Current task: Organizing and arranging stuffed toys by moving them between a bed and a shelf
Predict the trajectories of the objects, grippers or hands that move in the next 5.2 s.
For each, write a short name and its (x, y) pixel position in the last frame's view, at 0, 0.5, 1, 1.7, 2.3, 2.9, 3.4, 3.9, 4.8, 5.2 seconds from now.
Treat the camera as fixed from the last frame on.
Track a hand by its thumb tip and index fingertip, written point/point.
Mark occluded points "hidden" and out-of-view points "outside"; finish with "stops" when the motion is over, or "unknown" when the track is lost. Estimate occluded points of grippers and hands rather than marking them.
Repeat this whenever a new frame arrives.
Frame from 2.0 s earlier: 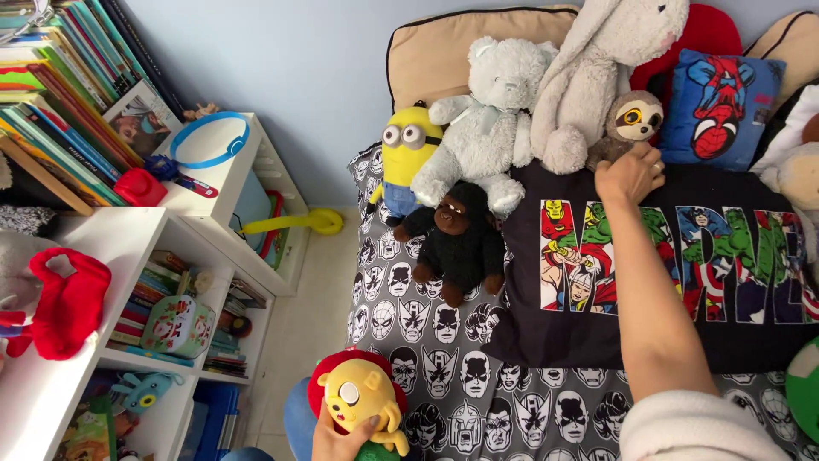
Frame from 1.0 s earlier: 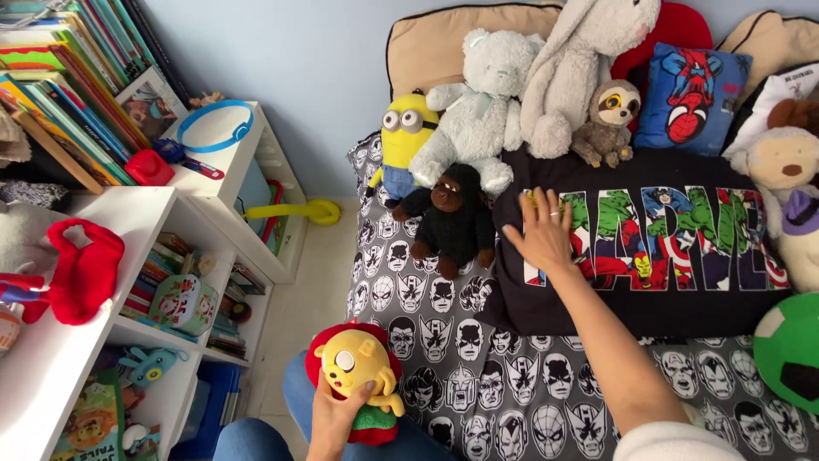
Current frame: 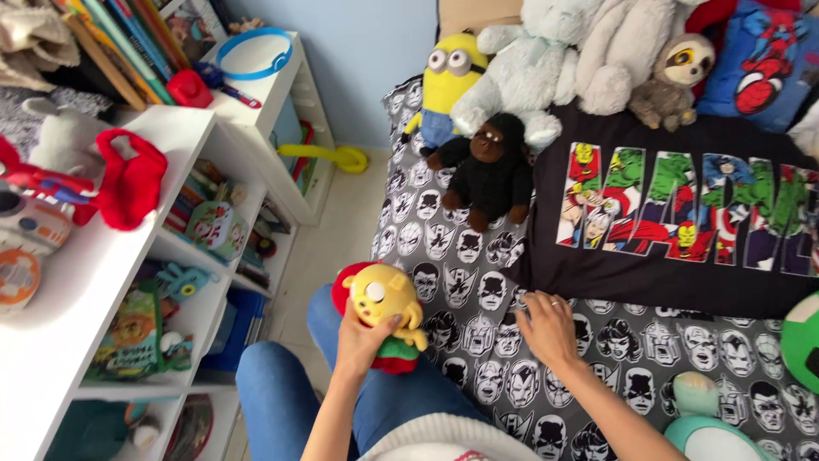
yellow cartoon dog plush: (384, 298) (423, 293) (480, 261) (611, 83) (565, 85) (563, 95) (556, 89) (563, 95) (557, 101) (557, 101)
red plush with green ears: (369, 320) (392, 312) (416, 306) (411, 303) (411, 297) (408, 293) (408, 295) (408, 295) (405, 309) (424, 295)
left hand: (403, 318)/(376, 294) (443, 316)/(405, 291) (442, 321)/(429, 280) (430, 326)/(416, 293) (429, 319)/(419, 289) (426, 316)/(418, 287) (426, 314)/(418, 286) (425, 315)/(417, 286) (388, 307)/(378, 280) (415, 288)/(404, 255)
right hand: (515, 311)/(520, 297) (449, 321)/(461, 275) (474, 276)/(495, 242) (591, 99)/(643, 63) (550, 92)/(586, 75) (561, 95)/(583, 92) (550, 104)/(564, 67) (584, 111)/(596, 80) (424, 293)/(415, 279) (452, 287)/(446, 279)

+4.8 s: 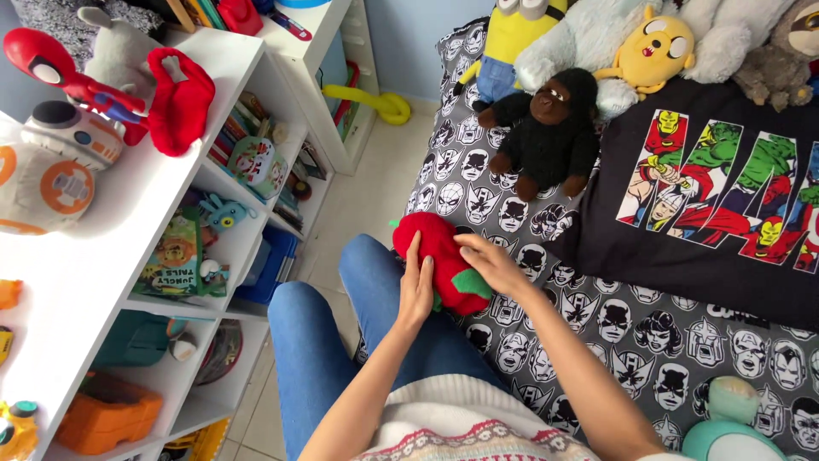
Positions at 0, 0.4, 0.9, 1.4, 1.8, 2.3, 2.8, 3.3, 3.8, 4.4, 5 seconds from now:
red plush with green ears: (442, 261) (465, 249) (506, 202) (503, 210) (496, 215) (494, 206) (491, 206) (490, 206) (507, 188) (501, 199) (488, 203)
left hand: (426, 256)/(418, 228) (458, 240)/(451, 205) (499, 186)/(488, 163) (476, 181)/(468, 174) (480, 182)/(469, 175) (478, 176)/(472, 163) (482, 237)/(487, 213) (465, 220)/(456, 167) (496, 196)/(472, 158) (487, 221)/(466, 173) (475, 196)/(458, 176)
right hand: (463, 248)/(454, 233) (494, 245)/(488, 236) (545, 201)/(532, 200) (535, 186)/(532, 176) (507, 189)/(498, 174) (515, 182)/(514, 169) (504, 227)/(503, 211) (529, 206)/(523, 179) (511, 173)/(510, 166) (518, 188)/(514, 171) (477, 256)/(522, 209)

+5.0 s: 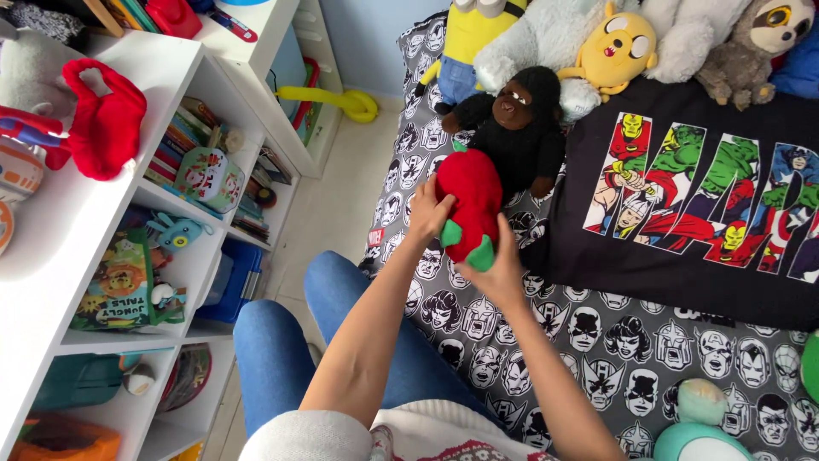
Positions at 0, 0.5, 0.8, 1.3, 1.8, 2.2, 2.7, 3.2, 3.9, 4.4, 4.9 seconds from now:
red plush with green ears: (470, 205) (499, 208) (492, 208) (489, 204) (486, 202) (488, 203) stops
red Elmo plush: (105, 120) (105, 120) (105, 120) (105, 120) (105, 120) (105, 120) (105, 120) (105, 120) (105, 120) (105, 120) (129, 95)
left hand: (455, 197)/(436, 176) (462, 223)/(454, 211) (454, 233)/(447, 216) (444, 221)/(433, 198) (476, 231)/(475, 215) (483, 229)/(481, 224) (467, 231)/(471, 225) (387, 218)/(389, 207) (139, 199)/(133, 188) (159, 184)/(94, 156) (156, 176)/(97, 154)
right hand: (461, 264)/(505, 212) (527, 240)/(527, 197) (524, 243)/(536, 214) (527, 244)/(545, 214) (586, 198)/(589, 183) (559, 206)/(540, 197) (576, 209)/(564, 200) (476, 216)/(479, 198) (230, 169)/(225, 150) (139, 114)/(173, 109) (145, 103)/(149, 101)

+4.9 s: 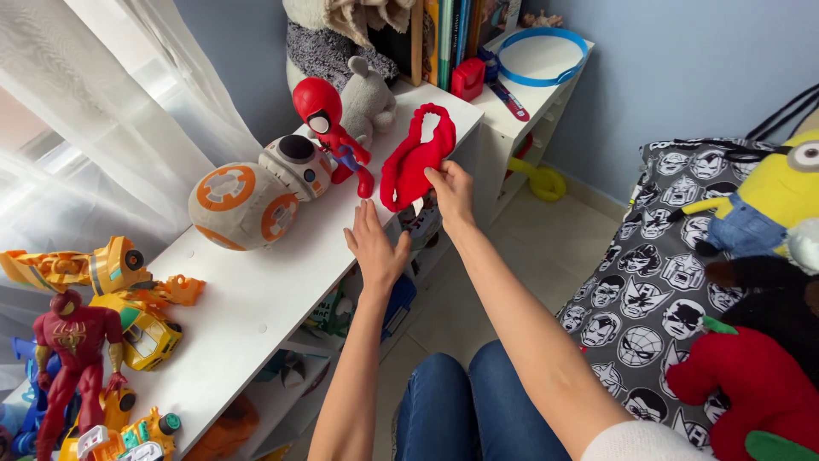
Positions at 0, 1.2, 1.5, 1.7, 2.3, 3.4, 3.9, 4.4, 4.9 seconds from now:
red Elmo plush: (417, 159) (658, 364) (725, 428) outside outside outside outside outside hidden
left hand: (406, 235)/(371, 200) (666, 349)/(650, 324) (697, 360)/(681, 346) (764, 398)/(740, 381) outside unknown
right hand: (425, 169)/(426, 166) (660, 384)/(691, 348) (728, 454)/(731, 441) outside outside outside outside outside outside

